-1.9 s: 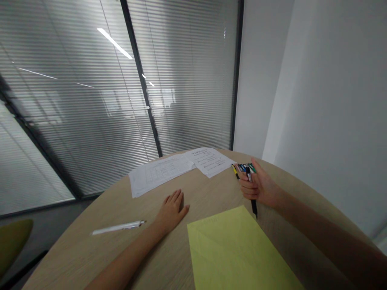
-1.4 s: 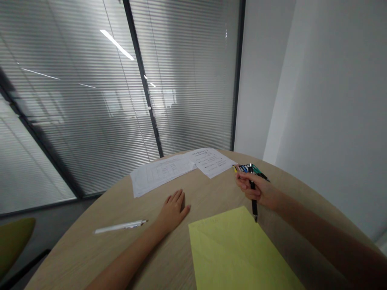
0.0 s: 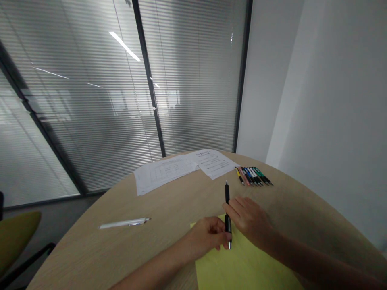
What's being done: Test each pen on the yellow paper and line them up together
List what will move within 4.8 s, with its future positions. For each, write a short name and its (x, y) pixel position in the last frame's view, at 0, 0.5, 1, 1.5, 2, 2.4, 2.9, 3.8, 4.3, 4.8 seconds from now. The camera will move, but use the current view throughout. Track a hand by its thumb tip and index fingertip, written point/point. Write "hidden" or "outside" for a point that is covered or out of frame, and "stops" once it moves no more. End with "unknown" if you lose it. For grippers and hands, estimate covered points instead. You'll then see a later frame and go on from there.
black pen: (228, 216) (213, 200) (182, 209) (178, 208) (178, 207) (178, 209) (185, 207) (212, 190) (210, 191) (208, 195)
left hand: (232, 238)/(225, 238) (198, 190)/(200, 192) (178, 179)/(180, 190) (172, 180)/(170, 193) (167, 176)/(170, 191) (173, 181)/(170, 193) (169, 178)/(176, 193) (199, 196)/(198, 196) (198, 197)/(201, 194) (200, 201)/(198, 194)
right hand: (229, 207)/(228, 213) (224, 207)/(224, 208) (232, 201)/(228, 198) (233, 201)/(231, 202) (233, 202)/(231, 203) (232, 202)/(231, 203) (226, 206)/(223, 208) (229, 186)/(231, 197) (226, 186)/(227, 197) (225, 190)/(227, 199)

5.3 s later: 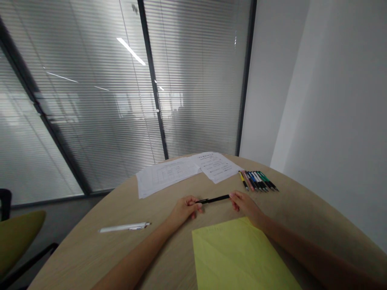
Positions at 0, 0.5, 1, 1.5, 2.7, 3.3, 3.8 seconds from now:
left hand: (203, 205)/(200, 206) (201, 203)/(198, 206) (198, 197)/(195, 204) (201, 200)/(197, 203) stops
right hand: (229, 194)/(233, 205) (228, 195)/(231, 205) (225, 201)/(228, 204) (227, 195)/(229, 206) stops

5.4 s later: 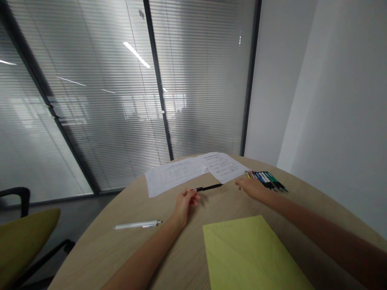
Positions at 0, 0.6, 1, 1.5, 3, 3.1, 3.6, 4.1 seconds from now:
black pen: (208, 188) (213, 193) (214, 196) (213, 195) (210, 190) (210, 190) (207, 188) (207, 188)
right hand: (243, 186)/(237, 187) (234, 194)/(230, 191) (234, 196)/(231, 198) (234, 196)/(231, 198) (242, 189)/(240, 186) (242, 189)/(241, 186) (245, 187)/(244, 188) (235, 189)/(236, 191)

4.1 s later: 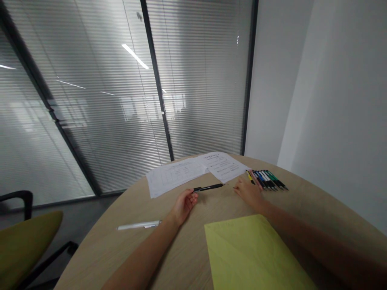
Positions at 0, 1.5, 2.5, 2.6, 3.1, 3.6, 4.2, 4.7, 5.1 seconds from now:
black pen: (208, 188) (207, 191) (207, 189) (207, 190) (200, 190) (201, 188) (201, 185) stops
thin ink refill: hidden (233, 197) (226, 191) stops
left hand: (193, 191)/(193, 192) (193, 189)/(192, 192) (194, 189)/(193, 192) (195, 189)/(193, 193) (193, 187)/(190, 190) (198, 186)/(194, 187) stops
right hand: (236, 189)/(237, 190) (246, 199)/(247, 202) (231, 197)/(232, 201) (230, 195)/(230, 197) (237, 199)/(235, 201) stops

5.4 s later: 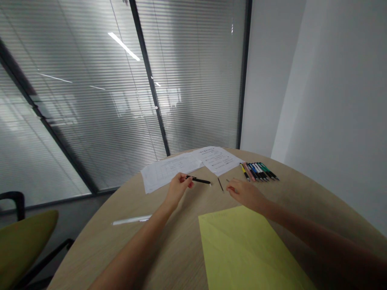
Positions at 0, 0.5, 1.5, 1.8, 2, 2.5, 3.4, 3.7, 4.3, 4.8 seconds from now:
black pen: (198, 180) (195, 176) (198, 183) (195, 180) (192, 177) (191, 174) (190, 174) (190, 173) (205, 179) (217, 216)
left hand: (193, 177)/(189, 179) (190, 175)/(186, 176) (194, 178)/(193, 178) (192, 175)/(190, 175) (189, 173)/(187, 173) (183, 168)/(181, 168) (183, 167)/(181, 168) (183, 166)/(181, 168) (191, 172)/(189, 176) (214, 233)/(210, 233)
right hand: (231, 189)/(228, 193) (230, 190)/(227, 193) (222, 192)/(216, 190) (202, 188)/(199, 184) (199, 185)/(198, 185) (201, 185)/(200, 183) (201, 185)/(201, 183) (202, 185)/(201, 183) (219, 188)/(216, 178) (227, 204)/(226, 201)

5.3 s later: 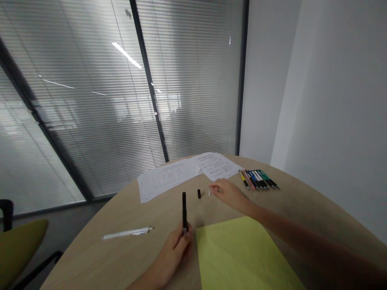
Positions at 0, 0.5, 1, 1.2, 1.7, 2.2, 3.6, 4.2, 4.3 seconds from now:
black pen: (184, 213) (196, 218) (203, 227) (203, 226) (206, 222) (207, 223) (195, 215) (210, 234) (211, 234)
small white plastic pen insert: (209, 193) (209, 193) (209, 193) (209, 193) (209, 193) (209, 193) hidden (225, 218) (225, 220)
short black pen barrel section: (199, 194) (202, 191) (217, 207) (216, 206) (218, 207) hidden hidden hidden hidden
left hand: (194, 232)/(194, 240) (189, 231)/(190, 233) (194, 239)/(192, 240) (193, 237)/(192, 239) (194, 238)/(192, 240) (195, 240)/(192, 243) (191, 228)/(191, 235) (197, 246)/(194, 247) (196, 247)/(195, 246)
right hand: (213, 193)/(208, 189) (207, 189)/(203, 187) (221, 205)/(218, 201) (221, 205)/(219, 201) (222, 205)/(219, 201) (221, 211)/(220, 206) (211, 193)/(208, 194) (229, 220)/(223, 215) (229, 224)/(228, 224)

